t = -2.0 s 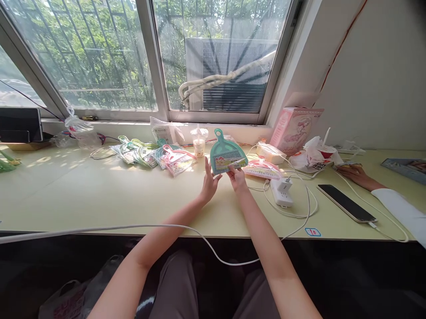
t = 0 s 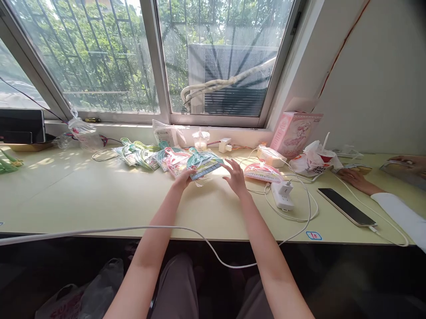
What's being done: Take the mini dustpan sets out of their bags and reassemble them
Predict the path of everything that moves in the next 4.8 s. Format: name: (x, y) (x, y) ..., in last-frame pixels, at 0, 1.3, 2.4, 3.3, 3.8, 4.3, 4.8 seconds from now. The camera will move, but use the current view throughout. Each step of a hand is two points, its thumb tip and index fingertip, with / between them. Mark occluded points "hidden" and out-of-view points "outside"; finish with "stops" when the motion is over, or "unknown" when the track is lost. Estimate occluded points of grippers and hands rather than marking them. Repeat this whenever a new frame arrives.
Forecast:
teal dustpan set in bag: (204, 163) (219, 161) (251, 158) (263, 171) stops
pink mini dustpan: (176, 161) (176, 161) (176, 161) (200, 161) (214, 161) stops
colorful paper label card: (182, 169) (182, 169) hidden hidden (215, 171) (217, 169) (218, 169)
clear plastic bag: (176, 163) (176, 163) (176, 163) (201, 164) (214, 164) stops
left hand: (198, 172)/(196, 166) (211, 169)/(205, 160) (180, 164)/(178, 160) unknown
right hand: (226, 175)/(222, 168) (230, 168)/(233, 165) (252, 167)/(252, 169) (233, 171)/(234, 158) (214, 175)/(214, 180) (226, 167)/(228, 166) (221, 171)/(223, 165)

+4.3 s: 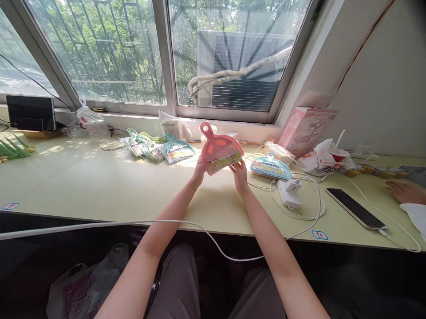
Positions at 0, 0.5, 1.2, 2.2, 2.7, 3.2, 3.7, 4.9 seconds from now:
pink mini dustpan: (221, 151) (222, 153) (221, 154) (194, 149) (219, 157) (212, 168) (216, 164) (215, 160)
pink mini brush with white bristles: (221, 152) (221, 155) (221, 157) (194, 150) (219, 160) (213, 170) (217, 166) (214, 164)
colorful paper label card: (224, 162) (226, 162) (217, 171) (237, 185) (241, 189) stops
clear plastic bag: (222, 154) (223, 155) (222, 158) (191, 148) (216, 156) (174, 157) (140, 176) (140, 176)
left hand: (213, 162)/(211, 149) (210, 154)/(213, 148) (204, 153)/(209, 154) (178, 154)/(179, 151) (196, 154)/(206, 156) (161, 156)/(164, 151) (170, 154)/(172, 151) (199, 154)/(205, 155)
right hand: (233, 162)/(235, 161) (228, 164)/(230, 159) (225, 167)/(227, 156) (233, 167)/(239, 160) (225, 166)/(227, 165) (223, 170)/(222, 167) (227, 168)/(226, 165) (229, 166)/(235, 156)

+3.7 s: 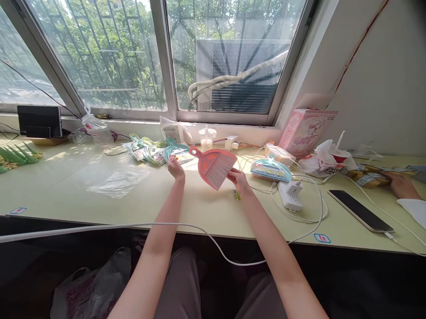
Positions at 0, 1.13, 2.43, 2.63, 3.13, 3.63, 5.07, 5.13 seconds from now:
pink mini dustpan: (216, 167) (213, 164) (192, 160) (183, 171) (188, 174) (189, 156) (216, 177) (210, 174)
pink mini brush with white bristles: (217, 168) (214, 166) (246, 159) (232, 170) (222, 192) (215, 187) (216, 178) (210, 176)
left hand: (172, 157)/(174, 154) (200, 157)/(205, 158) (175, 157)/(180, 162) (171, 165)/(170, 165) (175, 166)/(169, 164) (177, 152)/(178, 148) (209, 165)/(208, 164) (203, 164)/(203, 165)
right hand: (227, 171)/(227, 167) (229, 168)/(235, 159) (253, 156)/(245, 159) (237, 158)/(236, 167) (224, 181)/(227, 179) (216, 173)/(215, 172) (231, 163)/(227, 164) (232, 167)/(232, 168)

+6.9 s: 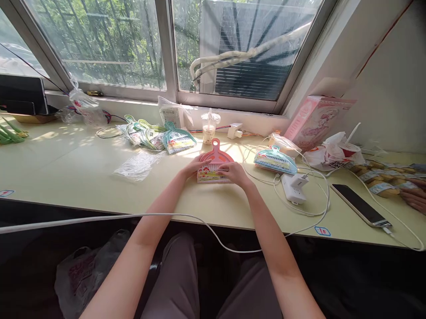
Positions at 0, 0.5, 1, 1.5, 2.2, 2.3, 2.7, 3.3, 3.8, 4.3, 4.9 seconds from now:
pink mini dustpan: (216, 163) (217, 163) (218, 151) (226, 155) (220, 159) (221, 159) (221, 161) (223, 157) (223, 154) (222, 159) (218, 159)
pink mini brush with white bristles: (216, 164) (217, 163) (218, 151) (226, 155) (221, 158) (222, 158) (221, 160) (224, 156) (224, 153) (223, 159) (218, 159)
colorful paper label card: (212, 175) (216, 173) (221, 160) (231, 162) (228, 164) (228, 164) (228, 166) (233, 162) (235, 159) (231, 162) (225, 161)
clear plastic bag: (138, 166) (138, 166) (138, 166) (138, 166) (146, 180) (145, 180) (143, 187) (133, 180) (175, 169) (184, 151) (196, 154)
left hand: (214, 161)/(216, 156) (215, 169)/(212, 149) (216, 160)/(207, 143) (160, 164)/(153, 155) (139, 182)/(150, 180) (140, 179)/(147, 178) (161, 183)/(171, 182) (149, 182)/(146, 182) (168, 168)/(176, 161) (189, 154)/(190, 150) (198, 152)/(203, 148)
right hand: (217, 173)/(219, 174) (222, 167)/(225, 156) (222, 157)/(222, 154) (230, 160)/(235, 158) (225, 163)/(228, 159) (226, 163)/(229, 159) (227, 163)/(229, 159) (228, 160)/(230, 156) (231, 158)/(232, 154) (229, 161)/(230, 157) (225, 162)/(226, 158)

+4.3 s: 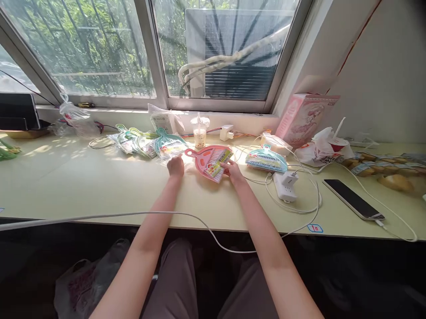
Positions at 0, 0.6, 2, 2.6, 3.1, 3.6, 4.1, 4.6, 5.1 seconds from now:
pink mini dustpan: (212, 162) (208, 163) (209, 154) (216, 154) (221, 154) (215, 150) (225, 153) (216, 149) (216, 149)
pink mini brush with white bristles: (213, 162) (209, 163) (209, 155) (216, 155) (221, 154) (216, 152) (225, 154) (216, 151) (217, 151)
colorful paper label card: (219, 166) (215, 165) (213, 163) (219, 162) (224, 161) (220, 162) (229, 164) (219, 158) (221, 160)
clear plastic bag: (174, 157) (185, 160) (206, 152) (214, 154) (219, 156) (214, 154) (225, 156) (215, 153) (216, 153)
left hand: (180, 159)/(181, 156) (188, 157)/(193, 153) (206, 160)/(205, 147) (215, 164)/(213, 153) (217, 162)/(219, 157) (208, 157)/(210, 153) (225, 171)/(218, 155) (216, 164)/(210, 152) (215, 162)/(209, 153)
right hand: (219, 164)/(220, 160) (215, 166)/(216, 161) (214, 163)/(218, 157) (221, 160)/(225, 157) (226, 161)/(229, 157) (222, 160)/(224, 155) (234, 162)/(231, 159) (219, 159)/(223, 154) (221, 159)/(226, 156)

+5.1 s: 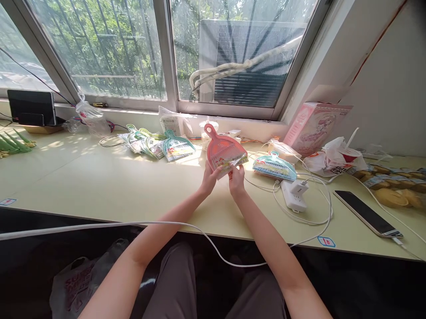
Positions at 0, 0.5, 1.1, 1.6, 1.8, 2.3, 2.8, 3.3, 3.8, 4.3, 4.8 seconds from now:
pink mini dustpan: (225, 152) (225, 151) (230, 152) (230, 153) (228, 154) (229, 154) (227, 155) (213, 151) (219, 163) (222, 164) (226, 159)
pink mini brush with white bristles: (226, 154) (225, 152) (230, 153) (230, 154) (228, 155) (229, 155) (227, 155) (213, 151) (219, 163) (222, 164) (226, 159)
colorful paper label card: (230, 164) (228, 160) (234, 162) (232, 163) (233, 164) (233, 163) (231, 162) (215, 155) (221, 167) (222, 171) (226, 166)
clear plastic bag: (226, 156) (226, 155) (230, 156) (230, 156) (229, 157) (230, 158) (228, 158) (213, 154) (220, 164) (222, 165) (226, 161)
left hand: (224, 165)/(218, 155) (225, 166)/(218, 154) (226, 167)/(225, 159) (227, 171)/(227, 168) (227, 170)/(226, 169) (228, 171)/(226, 169) (225, 170)/(224, 166) (208, 163)/(210, 159) (214, 172)/(215, 168) (215, 179)/(216, 170) (220, 177)/(212, 149)
right hand: (229, 162)/(235, 160) (226, 162)/(234, 159) (229, 164)/(236, 161) (229, 164)/(232, 161) (229, 164)/(231, 162) (229, 163)/(232, 163) (227, 163)/(230, 163) (236, 167)/(231, 157) (236, 160)/(233, 162) (233, 165)/(239, 158) (238, 164)/(241, 163)

